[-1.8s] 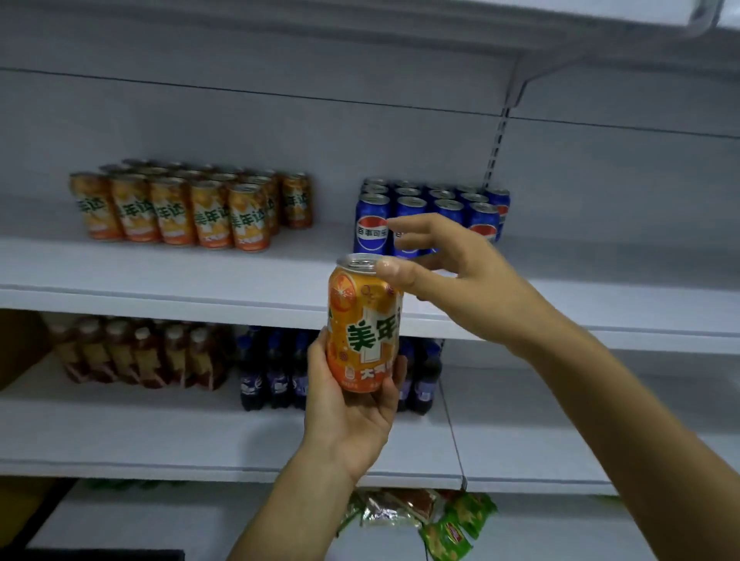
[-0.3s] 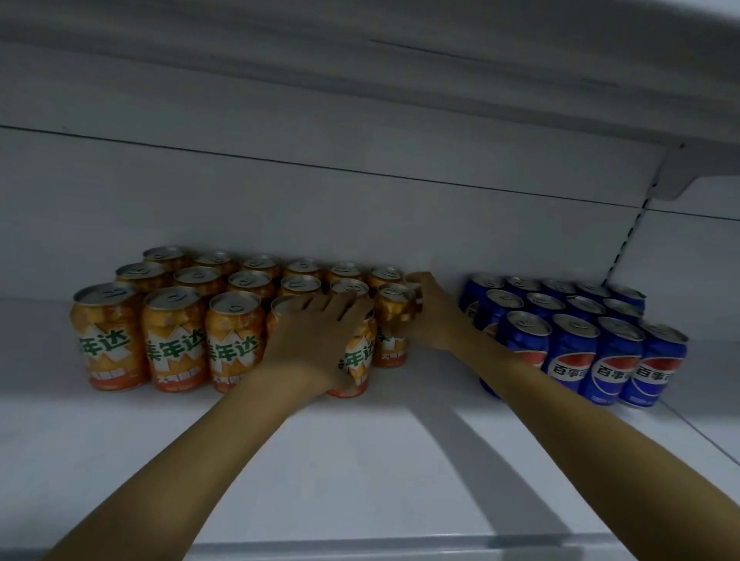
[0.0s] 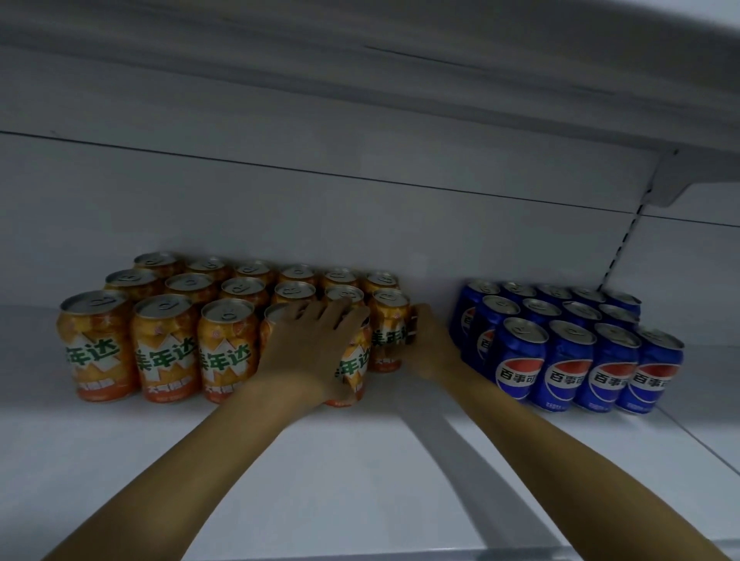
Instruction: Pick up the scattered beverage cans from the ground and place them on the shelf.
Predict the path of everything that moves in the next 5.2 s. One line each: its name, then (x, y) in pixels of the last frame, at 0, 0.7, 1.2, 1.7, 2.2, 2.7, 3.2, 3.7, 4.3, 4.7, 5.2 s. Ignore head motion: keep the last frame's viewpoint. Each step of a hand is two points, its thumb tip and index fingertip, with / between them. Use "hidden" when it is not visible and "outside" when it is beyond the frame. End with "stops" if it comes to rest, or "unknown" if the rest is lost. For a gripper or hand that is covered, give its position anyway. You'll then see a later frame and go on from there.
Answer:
left hand: (363, 381)/(370, 292) (610, 454)/(575, 332) outside outside outside outside outside outside outside unknown
right hand: (369, 355)/(400, 323) (573, 372)/(578, 303) outside outside outside outside outside outside outside unknown

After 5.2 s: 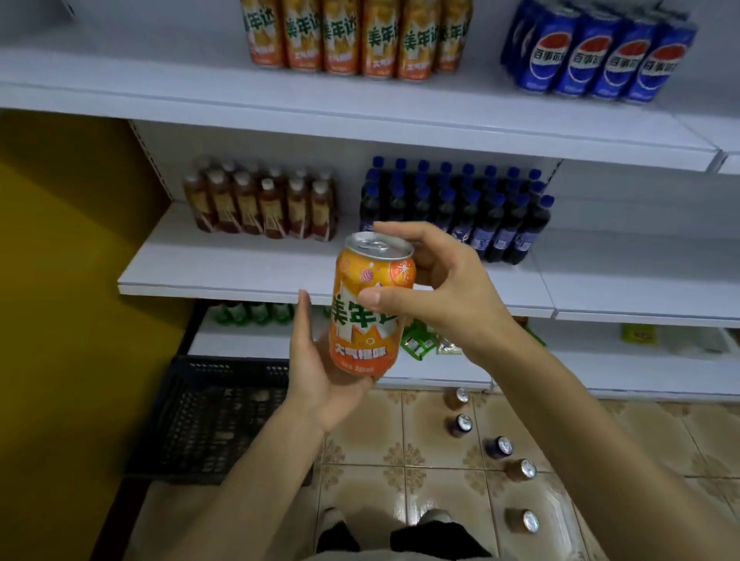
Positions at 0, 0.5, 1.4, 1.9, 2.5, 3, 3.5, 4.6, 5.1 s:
orange Mirinda can: (370, 304) (438, 159) (479, 20) (455, 39) stops
orange Mirinda can: (523, 520) (523, 520) (523, 520) (523, 520) (523, 520) (523, 520) (523, 520) (524, 516) (546, 517)
left hand: (313, 288)/(382, 292) (390, 169)/(443, 179) (444, 31)/(445, 7) unknown
right hand: (365, 301)/(373, 235) (441, 145)/(437, 59) (471, 13)/outside (448, 48)/(471, 5) (463, 68)/(492, 31) (659, 387)/(701, 364) (636, 532)/(664, 533) (522, 518)/(540, 511) (556, 507)/(561, 504)

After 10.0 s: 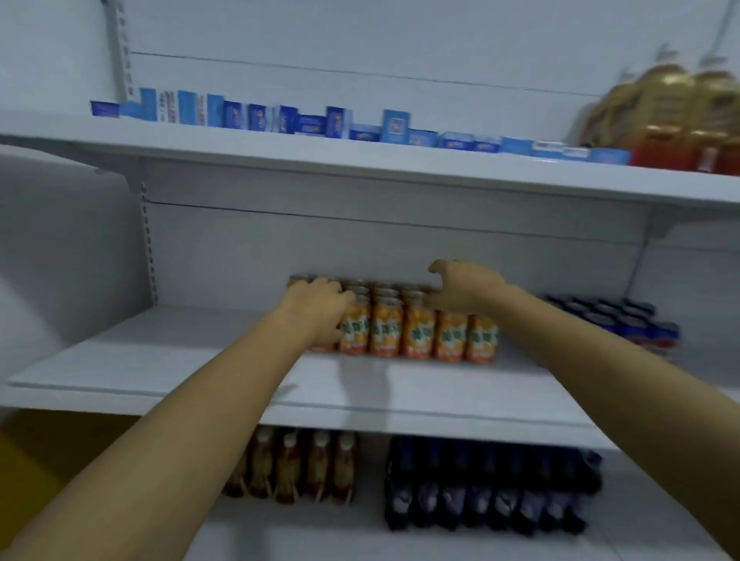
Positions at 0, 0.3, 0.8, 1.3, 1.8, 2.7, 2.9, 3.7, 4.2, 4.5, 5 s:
left hand: (343, 326)/(352, 293) (490, 377)/(496, 336) outside outside outside outside outside outside outside outside outside
right hand: (418, 302)/(430, 267) (598, 383)/(609, 335) outside outside outside outside outside outside outside outside outside

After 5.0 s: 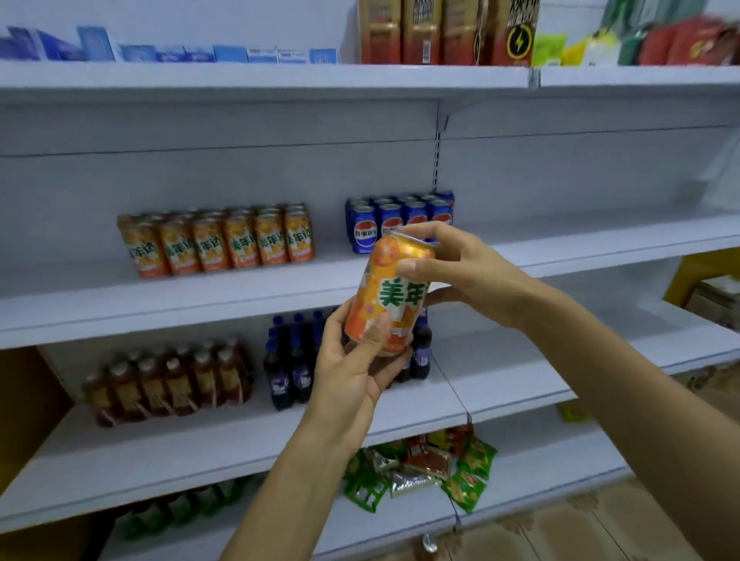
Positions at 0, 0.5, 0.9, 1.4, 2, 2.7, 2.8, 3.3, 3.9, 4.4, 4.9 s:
orange Mirinda can: (390, 291) (279, 295) (1, 342) outside (116, 236) (123, 242) (123, 242) (123, 242) hidden hidden hidden
left hand: (385, 317)/(373, 295) (263, 322)/(279, 295) outside/(16, 348) outside (134, 250)/(118, 244) (126, 247)/(92, 233) (113, 249)/(81, 227) (218, 348)/(223, 297) (396, 520)/(406, 480) outside outside
right hand: (400, 270)/(393, 236) (278, 262)/(280, 227) outside/(23, 269) outside (107, 238)/(111, 221) (111, 219)/(123, 196) (117, 218)/(128, 191) (275, 334)/(300, 293) (487, 546)/(510, 519) outside/(466, 554) outside

